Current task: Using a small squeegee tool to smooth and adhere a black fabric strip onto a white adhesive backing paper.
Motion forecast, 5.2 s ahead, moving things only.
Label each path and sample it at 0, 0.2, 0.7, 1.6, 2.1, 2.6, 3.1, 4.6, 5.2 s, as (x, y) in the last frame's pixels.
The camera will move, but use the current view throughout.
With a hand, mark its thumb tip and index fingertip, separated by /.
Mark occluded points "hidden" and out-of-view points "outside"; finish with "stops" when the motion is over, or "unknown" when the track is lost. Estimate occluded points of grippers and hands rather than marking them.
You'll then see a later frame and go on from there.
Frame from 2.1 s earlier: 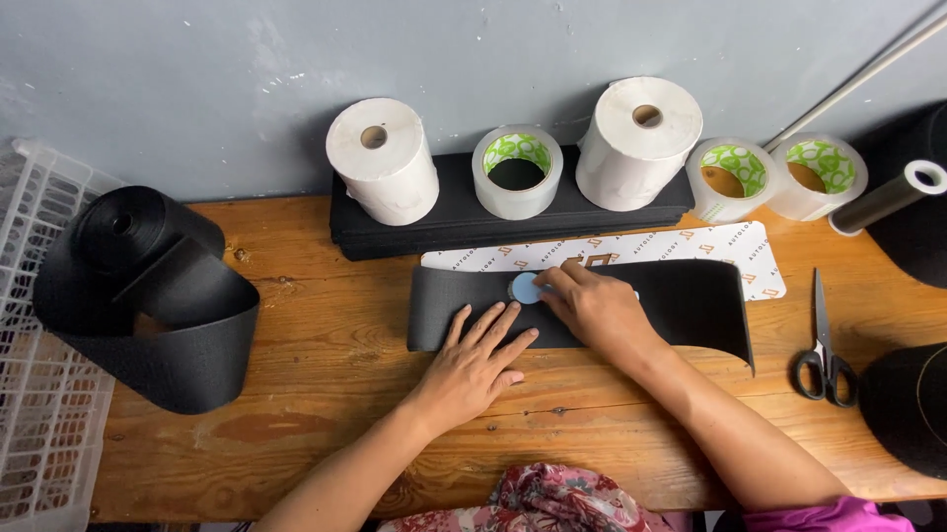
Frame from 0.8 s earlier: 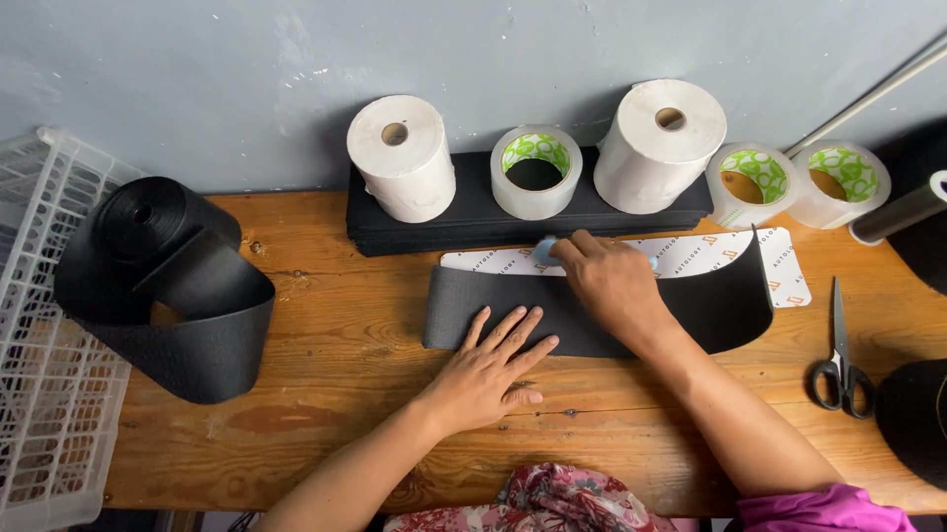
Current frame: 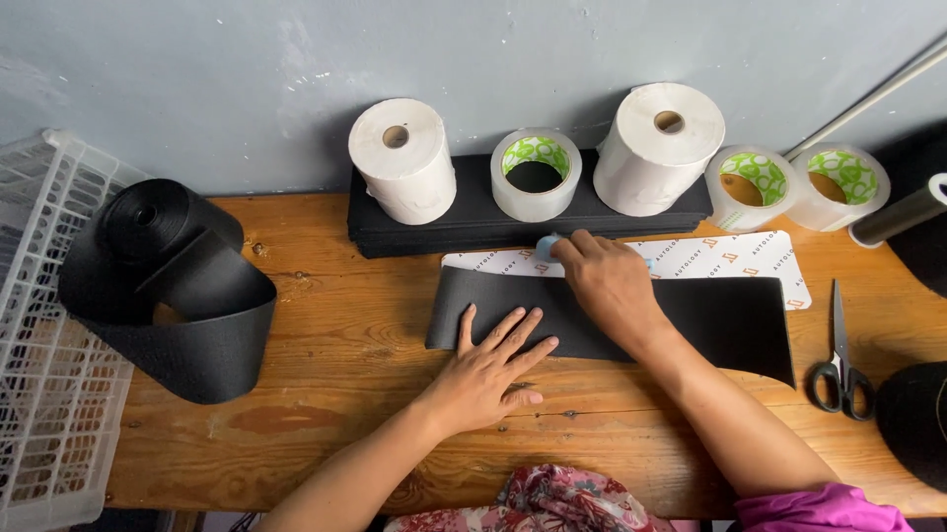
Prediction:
small light-blue brush tool: (550, 250) (534, 285) (557, 250) (530, 266) (546, 249) (490, 254) (454, 264) (522, 280) (541, 318)
left hand: (544, 397)/(556, 339) (544, 397)/(556, 340) (544, 397)/(556, 340) (544, 397)/(555, 339) (543, 398)/(555, 341) (544, 399)/(557, 343) (545, 398)/(554, 347) (544, 395)/(549, 328) (487, 326)/(484, 290)
right hand: (565, 264)/(559, 261) (555, 289)/(550, 283) (578, 257)/(571, 262) (548, 276)/(548, 274) (565, 259)/(564, 260) (510, 259)/(510, 264) (476, 274)/(473, 275) (546, 282)/(540, 284) (557, 317)/(556, 323)

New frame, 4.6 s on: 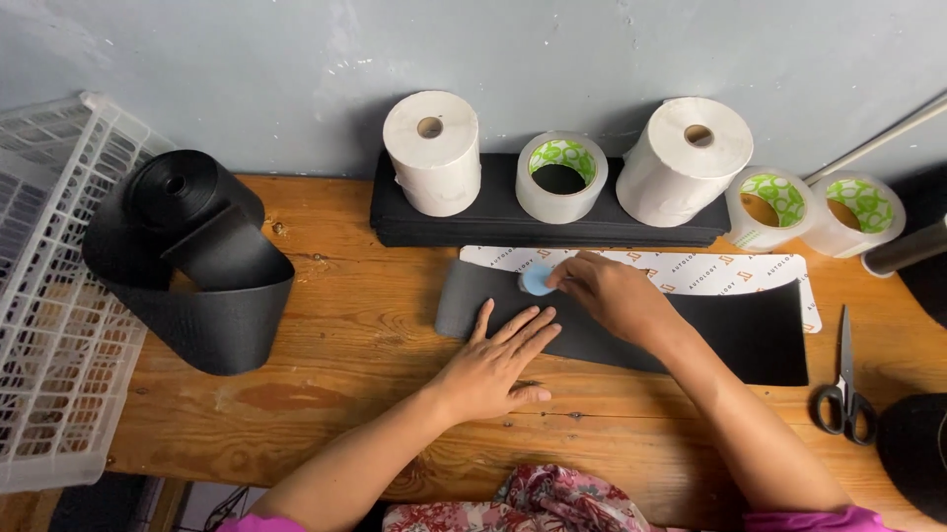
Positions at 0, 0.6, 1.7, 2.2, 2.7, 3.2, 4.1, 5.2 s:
small light-blue brush tool: (540, 279) (555, 319) (703, 285) (711, 282) (672, 289) (701, 266) (631, 274) (661, 267)
black fabric strip: (621, 328) (622, 314) (565, 297) (543, 295) (513, 293) (463, 308) (485, 310) (488, 310)
left hand: (553, 394)/(562, 329) (500, 322)/(501, 286) (493, 324)/(502, 302) (493, 326)/(494, 306) (494, 330)/(542, 305) (526, 344)/(564, 320) (581, 363)/(601, 323) (581, 363)/(602, 319)
right hand: (564, 284)/(558, 285) (572, 319)/(569, 325) (733, 291)/(712, 299) (747, 289)/(722, 295) (699, 297)/(680, 305) (731, 280)/(715, 278) (656, 289)/(644, 289) (680, 290)/(669, 282)

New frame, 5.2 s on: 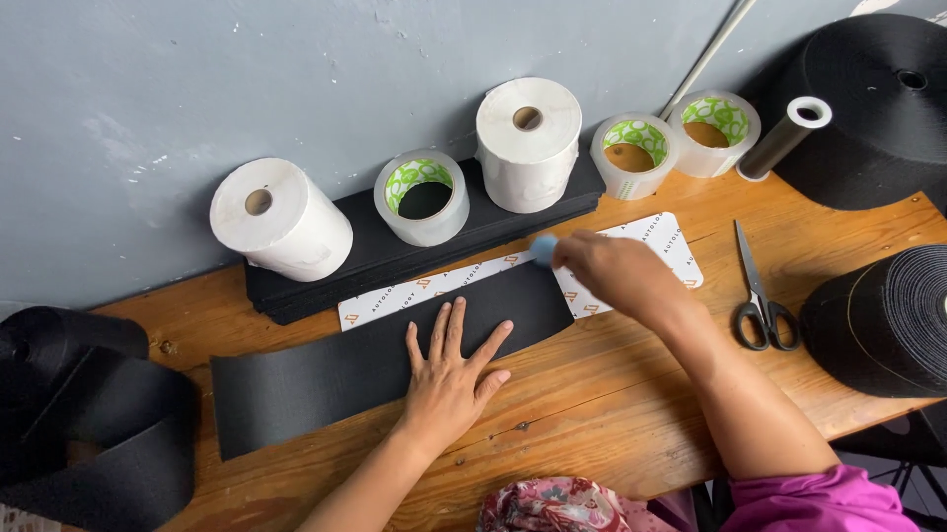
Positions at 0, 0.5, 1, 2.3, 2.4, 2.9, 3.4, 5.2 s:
small light-blue brush tool: (546, 250) (551, 294) (584, 262) (522, 273) (540, 249) (524, 252) (501, 279) (530, 268)
left hand: (506, 371)/(509, 322) (507, 371)/(510, 322) (508, 371)/(509, 322) (490, 357)/(502, 317) (489, 358)/(501, 317) (491, 357)/(503, 316) (491, 357)/(503, 317) outside/(662, 464)
right hand: (571, 266)/(559, 262) (577, 287)/(570, 301) (615, 266)/(598, 274) (545, 278)/(539, 278) (564, 260)/(557, 261) (551, 261)/(546, 260) (526, 285)/(520, 289) (565, 298)/(541, 293)

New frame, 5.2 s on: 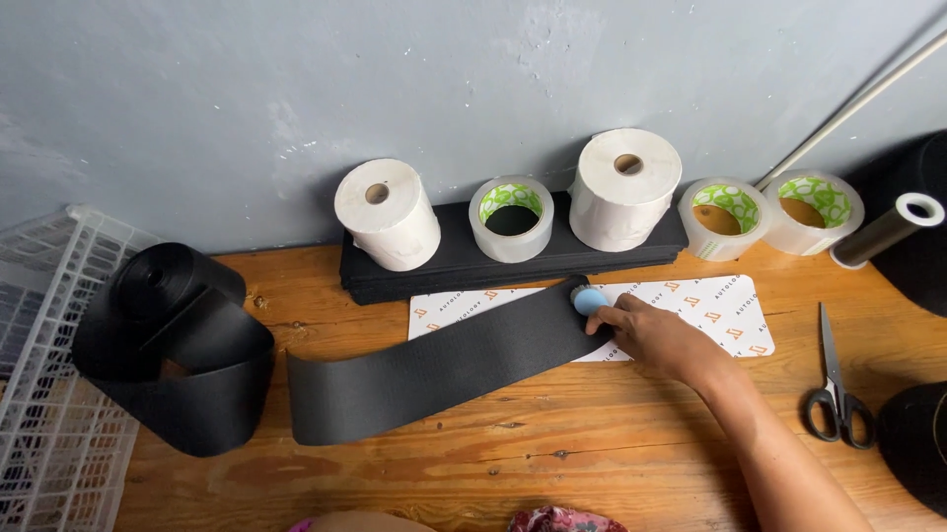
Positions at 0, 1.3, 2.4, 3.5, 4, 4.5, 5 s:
small light-blue brush tool: (592, 301) (566, 304) (614, 280) (591, 297) (631, 277) (626, 280) (612, 287)
white printed backing paper: (592, 322) (592, 322) (583, 334) (584, 342) stops
left hand: outside/(710, 496) (512, 380)/(515, 338) (499, 400)/(512, 358) stops
right hand: (621, 337)/(598, 328) (584, 316)/(572, 297) (632, 290)/(625, 273) (602, 307)/(596, 287) (655, 289)/(637, 270) (640, 290)/(632, 272) (626, 296)/(620, 277)

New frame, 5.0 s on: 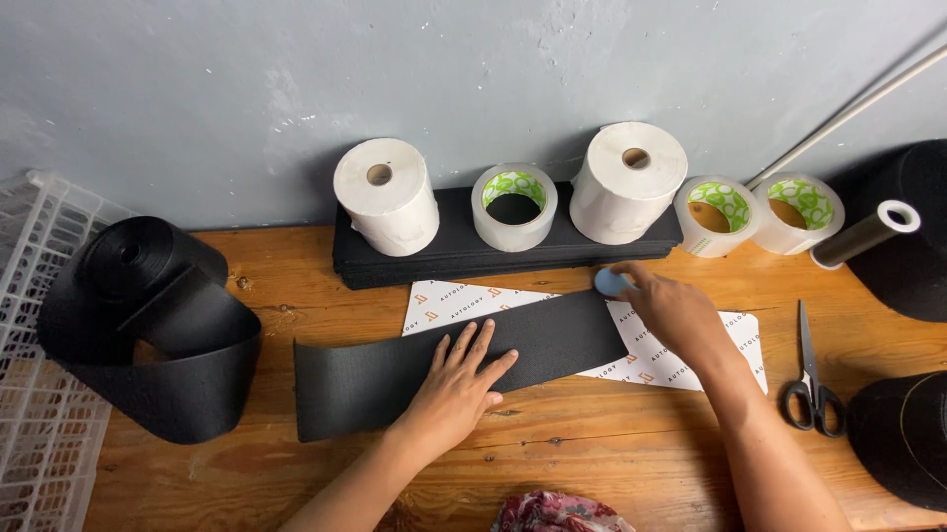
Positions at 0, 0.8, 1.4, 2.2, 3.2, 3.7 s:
small light-blue brush tool: (614, 282) (608, 279) (583, 304) (618, 284) (668, 254) (591, 284)
black fabric strip: (460, 364) (461, 364) (480, 362) (480, 358) (558, 322) (568, 320)
white printed backing paper: (584, 337) (584, 337) (601, 342) stops
left hand: (497, 395)/(514, 352) (498, 396)/(515, 352) (513, 395)/(531, 352) (513, 393)/(527, 350) (454, 343)/(452, 300) (454, 344)/(451, 302)
right hand: (628, 292)/(621, 273) (625, 289)/(617, 273) (598, 310)/(587, 294) (619, 309)/(631, 284) (663, 271)/(690, 243) (594, 299)/(599, 273)

